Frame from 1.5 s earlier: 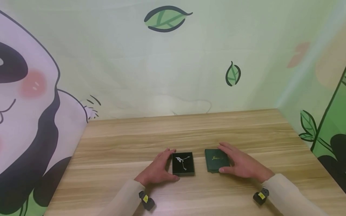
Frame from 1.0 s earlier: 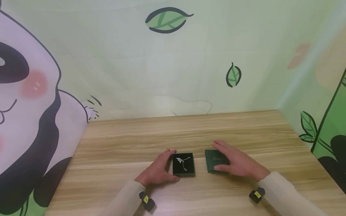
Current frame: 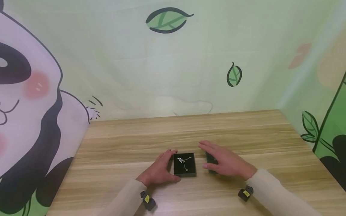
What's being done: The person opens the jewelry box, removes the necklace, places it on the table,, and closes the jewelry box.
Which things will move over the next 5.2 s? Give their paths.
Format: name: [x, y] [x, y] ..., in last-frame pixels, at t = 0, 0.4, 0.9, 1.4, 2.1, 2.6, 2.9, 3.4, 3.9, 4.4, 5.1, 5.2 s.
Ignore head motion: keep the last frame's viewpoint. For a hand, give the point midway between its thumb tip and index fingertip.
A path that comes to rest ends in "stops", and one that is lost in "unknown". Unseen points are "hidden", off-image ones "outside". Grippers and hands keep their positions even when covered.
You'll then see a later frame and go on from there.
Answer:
silver pendant necklace: [183, 162] [183, 162] [183, 162] [183, 162] [183, 162] [183, 162] [183, 162] [178, 159] [179, 158] stops
right hand: [196, 150] [191, 152] [188, 156] [185, 158] [180, 162] [180, 162] [180, 162] [179, 161] [180, 159] [180, 158] stops

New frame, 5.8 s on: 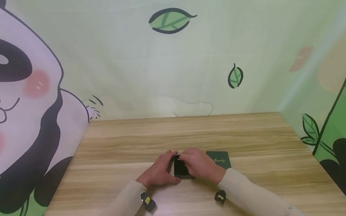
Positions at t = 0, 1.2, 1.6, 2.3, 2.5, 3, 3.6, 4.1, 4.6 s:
silver pendant necklace: [179, 158] [179, 160] [180, 161] [184, 163] [184, 163] [184, 165] [184, 158] stops
black square foam insert: [180, 166] [180, 166] [180, 166] [185, 165] [185, 165] [185, 166] [186, 161] stops
left hand: [177, 161] [177, 160] [177, 160] [177, 160] [177, 160] [177, 160] [176, 158] [173, 152] [178, 155]
right hand: [179, 157] [180, 158] [179, 159] [188, 152] [188, 154] [188, 155] [189, 150] stops

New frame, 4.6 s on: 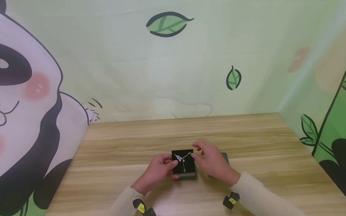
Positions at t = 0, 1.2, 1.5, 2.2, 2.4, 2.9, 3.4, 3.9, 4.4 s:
black square foam insert: [183, 161] [181, 163] [180, 164] [181, 166] [182, 167] [183, 167] [183, 170] [183, 170] [185, 167]
left hand: [177, 157] [177, 157] [177, 158] [177, 159] [178, 159] [178, 160] [179, 163] [179, 165] [179, 162]
right hand: [186, 149] [179, 164] [179, 163] [184, 164] [183, 162] [184, 159] [183, 162] [184, 160] [181, 152]

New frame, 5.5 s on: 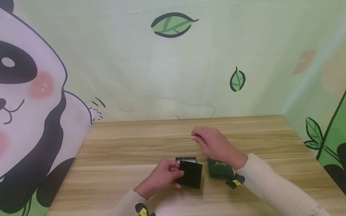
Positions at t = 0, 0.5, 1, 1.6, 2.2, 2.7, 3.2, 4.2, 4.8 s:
silver pendant necklace: [194, 142] [199, 137] [198, 133] [201, 134] [208, 135] [210, 128] [212, 130] [210, 129] [208, 128]
black square foam insert: [190, 175] [191, 178] [191, 177] [194, 179] [193, 181] [195, 184] [191, 178] [188, 178] [186, 176]
left hand: [182, 169] [183, 172] [182, 171] [185, 172] [185, 172] [186, 175] [183, 171] [181, 170] [179, 169]
right hand: [189, 136] [192, 130] [192, 124] [196, 121] [200, 115] [204, 110] [204, 112] [205, 116] [202, 119]

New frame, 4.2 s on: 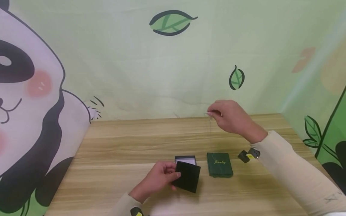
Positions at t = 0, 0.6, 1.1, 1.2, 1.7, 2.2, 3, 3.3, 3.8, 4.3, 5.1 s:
silver pendant necklace: [209, 128] [207, 127] [205, 127] [204, 127] [204, 128] [203, 117] [200, 129] [199, 142] [199, 148] [201, 155] [198, 141]
black square foam insert: [187, 176] [185, 175] [185, 176] [185, 176] [185, 177] [183, 176] [183, 176] [184, 177] [184, 176] [182, 171] [186, 167]
left hand: [180, 169] [178, 168] [178, 169] [178, 169] [178, 169] [176, 169] [176, 169] [176, 170] [176, 169] [175, 164] [179, 160]
right hand: [204, 115] [202, 118] [201, 120] [200, 120] [200, 121] [200, 110] [201, 126] [199, 145] [201, 164] [200, 174] [182, 163]

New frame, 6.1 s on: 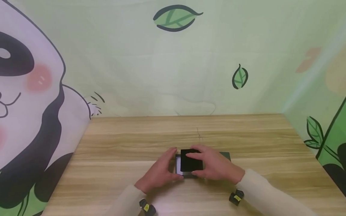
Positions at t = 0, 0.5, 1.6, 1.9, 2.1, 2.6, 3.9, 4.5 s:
black square foam insert: [191, 160] [191, 162] [188, 164] stops
green jewelry box lid: [225, 156] [225, 156] [225, 156] [225, 156] [225, 156] [225, 156] [225, 156] [223, 165]
right hand: [186, 159] [186, 160] [182, 164] [181, 165] [181, 165] [185, 161] [198, 158] [213, 159]

